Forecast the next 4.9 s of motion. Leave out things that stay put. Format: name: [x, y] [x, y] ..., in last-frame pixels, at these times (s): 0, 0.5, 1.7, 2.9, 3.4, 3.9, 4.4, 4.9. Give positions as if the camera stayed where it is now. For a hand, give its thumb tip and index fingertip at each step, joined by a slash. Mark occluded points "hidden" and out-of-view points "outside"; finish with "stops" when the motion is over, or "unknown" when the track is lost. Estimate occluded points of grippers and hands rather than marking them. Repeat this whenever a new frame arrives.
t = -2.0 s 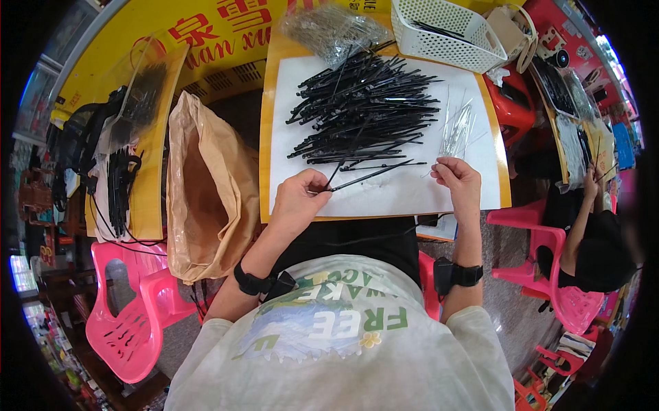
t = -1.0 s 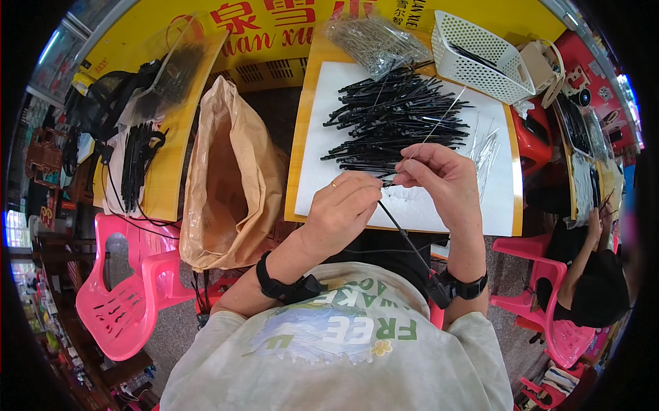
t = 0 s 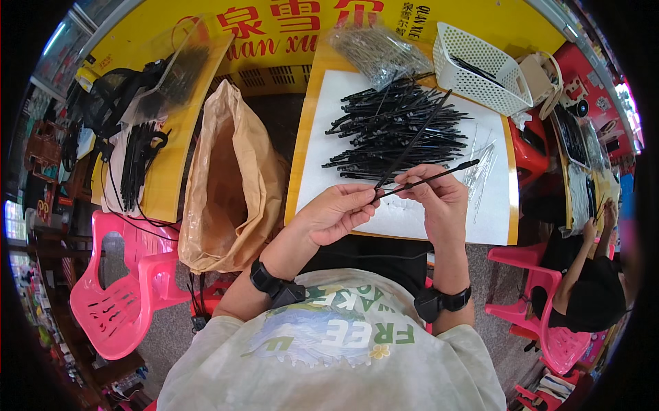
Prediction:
black hinged umbrella rib: [402, 188] [395, 187] [400, 190] [413, 169] [523, 56] [471, 73] hidden hidden
thin silver wire: [420, 178] [410, 187] hidden hidden hidden hidden hidden hidden
left hand: [367, 189]/[376, 189] [360, 183]/[366, 182] [379, 186]/[379, 188] [386, 178]/[381, 188] [359, 192]/[356, 192] [352, 202]/[353, 202] [379, 147]/[381, 138] [365, 199]/[365, 191]
right hand: [412, 179]/[407, 171] [403, 190]/[401, 174] [414, 177]/[410, 173] [405, 175]/[409, 149] [518, 64]/[519, 57] [483, 74]/[482, 69] [506, 155]/[506, 145] [477, 213]/[477, 210]

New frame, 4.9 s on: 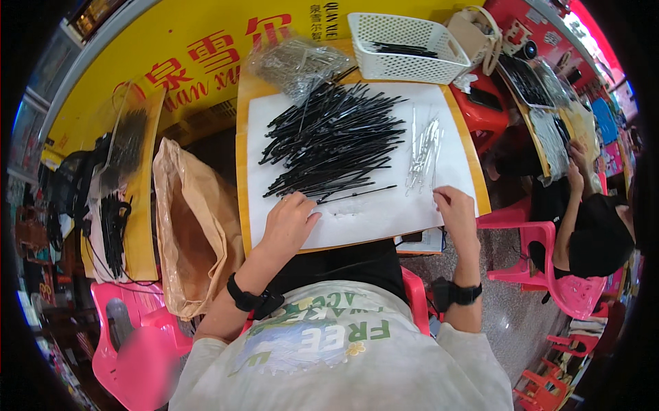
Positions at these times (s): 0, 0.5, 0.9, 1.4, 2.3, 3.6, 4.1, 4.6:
black hinged umbrella rib: [355, 195] [344, 187] [346, 192] [353, 201] [336, 206] [342, 189] [349, 213] [340, 208]
thin silver wire: hidden hidden [436, 162] [448, 169] [366, 155] [366, 161] [360, 200] [352, 204]
left hand: [314, 215]/[312, 207] [316, 205]/[317, 202] [318, 216]/[318, 210] [323, 201]/[326, 196] [320, 219]/[316, 211] [327, 218]/[327, 207] [328, 230]/[332, 218] [325, 228]/[326, 221]
right hand: [437, 194]/[437, 191] [436, 175]/[438, 176] [437, 191]/[439, 193] [441, 191]/[440, 194] [356, 190]/[354, 184] [347, 187]/[347, 182] [348, 199]/[343, 196] [354, 201]/[343, 197]

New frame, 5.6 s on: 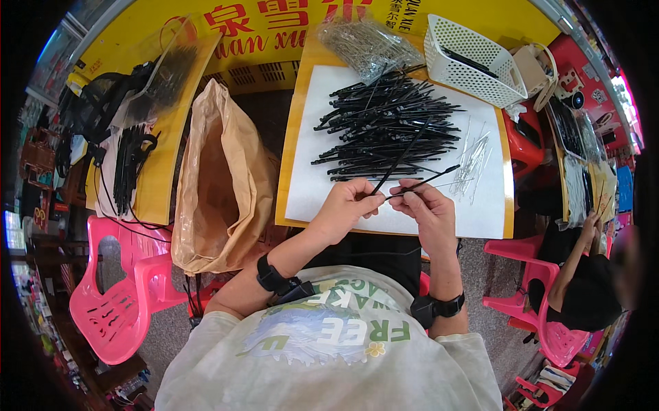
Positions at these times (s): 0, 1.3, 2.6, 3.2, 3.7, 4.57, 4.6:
black hinged umbrella rib: [402, 191] [507, 55] hidden hidden hidden hidden hidden
black hinged umbrella rib: hidden hidden hidden [351, 126] [320, 152] [284, 159] [287, 161]
thin silver wire: hidden hidden hidden [480, 169] [482, 179] [423, 154] [423, 151]
left hand: [380, 198]/[379, 200] [364, 188]/[371, 190] [376, 117]/[365, 112] [331, 126]/[330, 121] [300, 163]/[300, 157] [273, 174]/[266, 169] [275, 173]/[269, 168]
right hand: [407, 193]/[399, 185] [507, 73]/[510, 63] [480, 226]/[479, 217] [470, 193]/[473, 194] [476, 200]/[475, 207] [402, 170]/[399, 164] [401, 169]/[399, 163]

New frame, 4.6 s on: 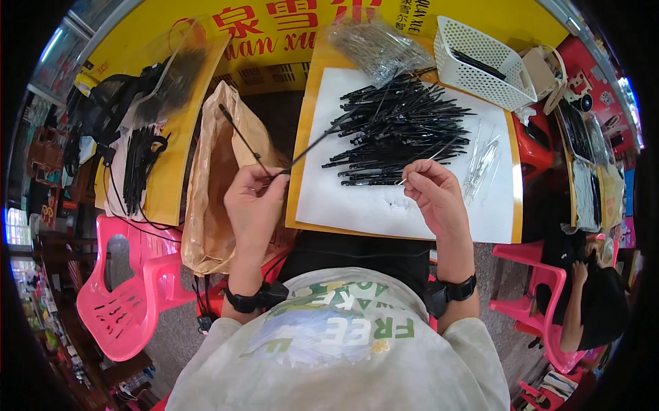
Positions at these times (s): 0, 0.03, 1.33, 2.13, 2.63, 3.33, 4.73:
black hinged umbrella rib: [293, 162] [297, 165] [384, 230] [380, 208] [383, 233] [384, 238] [396, 192]
thin silver wire: [432, 158] [432, 155] [427, 144] [435, 154] [431, 152] [423, 151] [419, 179]
left hand: [283, 177]/[276, 172] [285, 177]/[279, 171] [370, 206]/[376, 200] [373, 206]/[376, 196] [374, 210]/[380, 204] [372, 212]/[381, 208] [380, 231]/[383, 219]
right hand: [411, 174]/[409, 168] [410, 173]/[409, 167] [398, 187]/[398, 180] [400, 196]/[399, 189] [402, 192]/[400, 187] [399, 196]/[397, 191] [404, 203]/[404, 200]

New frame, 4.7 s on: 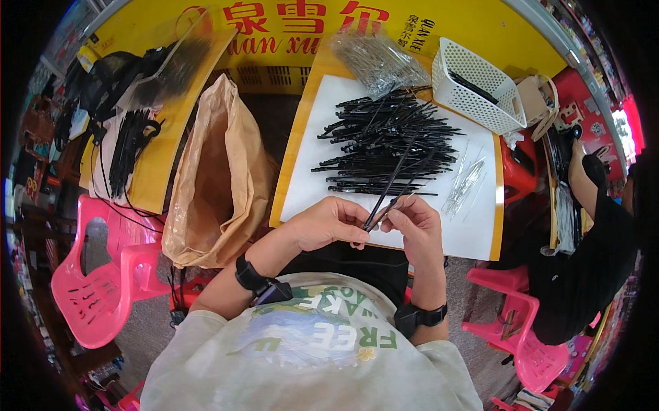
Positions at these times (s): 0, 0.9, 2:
black hinged umbrella rib: [383, 200] [373, 230] [422, 217]
thin silver wire: [407, 190] [398, 222] hidden
left hand: [364, 237]/[369, 226] [366, 248]/[363, 239] [382, 227]/[375, 227]
right hand: [391, 212]/[391, 209] [384, 245]/[389, 227] [407, 226]/[406, 226]

